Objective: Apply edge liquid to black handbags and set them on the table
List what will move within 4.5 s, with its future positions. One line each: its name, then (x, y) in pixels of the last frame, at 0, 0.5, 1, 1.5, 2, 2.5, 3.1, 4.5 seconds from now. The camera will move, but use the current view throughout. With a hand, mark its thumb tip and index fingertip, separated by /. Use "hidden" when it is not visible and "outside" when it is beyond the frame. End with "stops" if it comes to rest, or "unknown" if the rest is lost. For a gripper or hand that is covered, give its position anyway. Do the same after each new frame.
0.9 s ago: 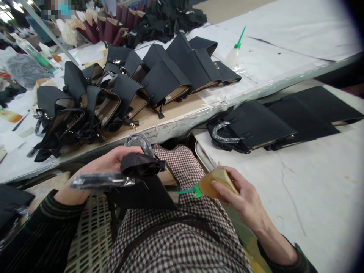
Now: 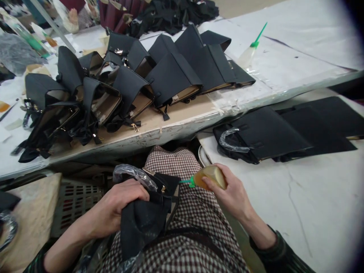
amber squeeze bottle with green nozzle: (209, 178) (209, 184) (210, 193) (213, 194) (213, 204) (212, 198) (213, 216) (215, 210)
black handbag with wrapped handles: (151, 209) (150, 208) (149, 215) (150, 217) (151, 218) (151, 217) (152, 218) (151, 214)
left hand: (145, 208)/(144, 211) (144, 213)/(146, 216) (142, 225)/(144, 232) (144, 228)/(144, 236) (146, 228)/(147, 237) (148, 229)/(148, 235) (149, 226)/(149, 234) (148, 222)/(147, 227)
right hand: (204, 176)/(211, 168) (204, 183)/(210, 173) (206, 191)/(210, 181) (209, 190)/(211, 184) (209, 198)/(208, 195) (207, 192)/(210, 189) (211, 209)/(208, 208) (212, 203)/(211, 196)

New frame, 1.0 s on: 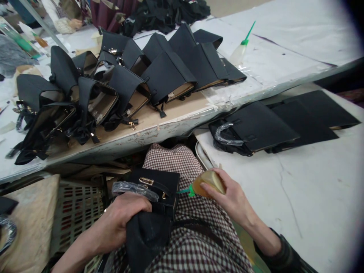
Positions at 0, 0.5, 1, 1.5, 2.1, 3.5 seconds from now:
amber squeeze bottle with green nozzle: (208, 184) (211, 185) (211, 194) (210, 189) (211, 204) (213, 200)
right hand: (204, 182)/(208, 174) (207, 181)/(209, 176) (207, 188)/(206, 187) (205, 183)/(208, 181) (209, 197)/(206, 198) (210, 193)/(209, 188)

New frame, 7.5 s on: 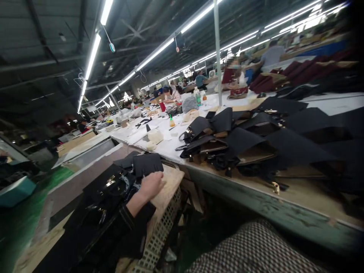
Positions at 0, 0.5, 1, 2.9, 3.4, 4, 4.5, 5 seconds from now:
black handbag with wrapped handles: (147, 167) (148, 160) (219, 248) outside outside outside outside outside
left hand: (169, 186)/(168, 186) (147, 156)/(146, 157) (213, 192)/(204, 202) outside outside outside/(321, 260) outside outside

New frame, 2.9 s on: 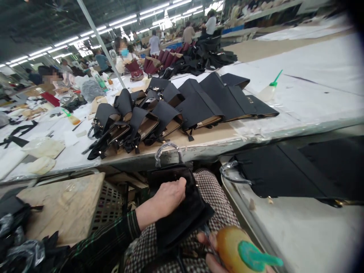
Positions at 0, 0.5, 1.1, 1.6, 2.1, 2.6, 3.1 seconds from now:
amber squeeze bottle with green nozzle: hidden hidden (274, 239) (270, 234) (241, 200) (252, 222) (241, 222)
black handbag with wrapped handles: (179, 209) (179, 210) (178, 206) (190, 219) (186, 221) (179, 220) (186, 224)
left hand: (181, 189)/(183, 190) (186, 205)/(182, 199) (189, 196)/(180, 176) (193, 219)/(195, 212) (199, 221)/(202, 223) (178, 211)/(176, 211) (185, 206)/(186, 205)

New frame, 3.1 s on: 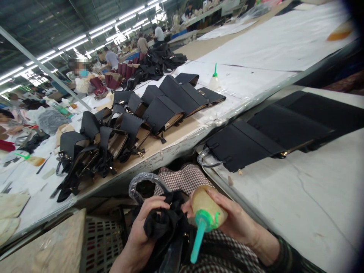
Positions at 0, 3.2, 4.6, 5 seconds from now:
amber squeeze bottle with green nozzle: (207, 209) (201, 207) (204, 188) (210, 196)
right hand: (207, 190)/(189, 202) (195, 211)/(202, 185) (198, 192)/(201, 175) (203, 201)/(203, 183)

